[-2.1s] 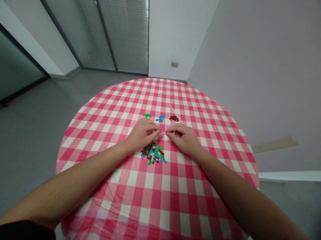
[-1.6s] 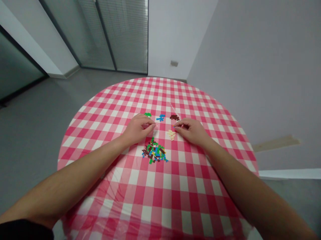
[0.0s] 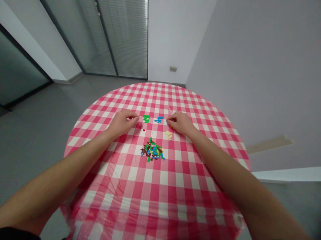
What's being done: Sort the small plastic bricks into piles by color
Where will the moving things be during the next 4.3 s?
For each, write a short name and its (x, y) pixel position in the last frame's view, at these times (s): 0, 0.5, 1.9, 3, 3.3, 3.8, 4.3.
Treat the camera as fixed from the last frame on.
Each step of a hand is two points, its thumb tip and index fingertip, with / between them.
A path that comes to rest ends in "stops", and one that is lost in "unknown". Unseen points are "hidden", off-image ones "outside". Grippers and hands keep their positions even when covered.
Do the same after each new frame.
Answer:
long dark brown brick: (160, 150) (160, 150) (160, 150) (179, 122) stops
left hand: (138, 118)/(139, 120) (154, 104)/(155, 107) (150, 131)/(152, 131) (152, 134)/(154, 135) (152, 133)/(153, 134) (149, 136)/(151, 137) (151, 138)/(153, 141)
right hand: (169, 121)/(166, 121) (165, 121)/(162, 122) (160, 151)/(163, 151) (180, 124)/(178, 122) (181, 124)/(178, 123) (178, 124)/(177, 123) (178, 123)/(176, 122)

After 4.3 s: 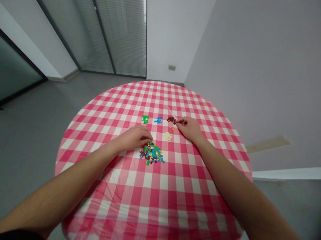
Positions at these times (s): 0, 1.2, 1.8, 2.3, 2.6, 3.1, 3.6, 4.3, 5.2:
green brick: (150, 142) (142, 122) (144, 122) hidden hidden hidden hidden hidden hidden
small yellow brick: hidden hidden (163, 148) (166, 146) (174, 128) stops
tiny yellow brick: hidden hidden hidden hidden hidden hidden hidden (162, 151) (175, 130)
left hand: (150, 140)/(153, 143) (141, 121)/(141, 123) (142, 122)/(143, 125) (146, 126)/(147, 128) (147, 126)/(148, 128) (147, 127)/(148, 129) (147, 128)/(149, 130) (152, 147)/(155, 151) (153, 144)/(155, 148)
right hand: (178, 123)/(176, 123) (178, 124)/(176, 123) (165, 148)/(163, 150) (168, 146)/(168, 150) (176, 129)/(174, 130) (177, 129)/(174, 128) (177, 129)/(173, 127) (164, 152)/(161, 155) (180, 131)/(175, 131)

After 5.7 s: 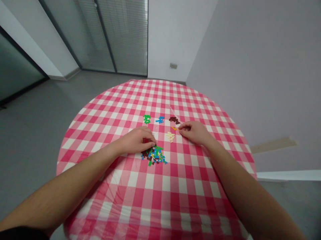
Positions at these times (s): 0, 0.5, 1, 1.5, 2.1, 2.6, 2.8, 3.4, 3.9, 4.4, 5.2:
small green brick: hidden hidden hidden hidden (154, 143) (155, 143) (149, 128) (143, 121) (144, 119) hidden hidden
small green and tan brick piece: hidden hidden hidden hidden hidden hidden hidden (163, 148) (163, 147) (165, 135) (162, 138)
left hand: (155, 144)/(156, 147) (155, 143)/(157, 147) (154, 142)/(155, 146) (148, 137)/(151, 140) (153, 143)/(157, 145) (156, 141)/(156, 144) (149, 129)/(149, 132) (142, 121)/(142, 125) (142, 120)/(143, 121) (147, 123)/(147, 124) (161, 138)/(162, 139)
right hand: (181, 132)/(178, 130) (180, 130)/(177, 129) (180, 128)/(177, 128) (178, 128)/(176, 128) (175, 130)/(172, 130) (167, 145)/(164, 146) (165, 150)/(163, 151) (165, 150)/(163, 151) (164, 149)/(163, 151) (167, 135)/(166, 137) (164, 138)/(162, 140)

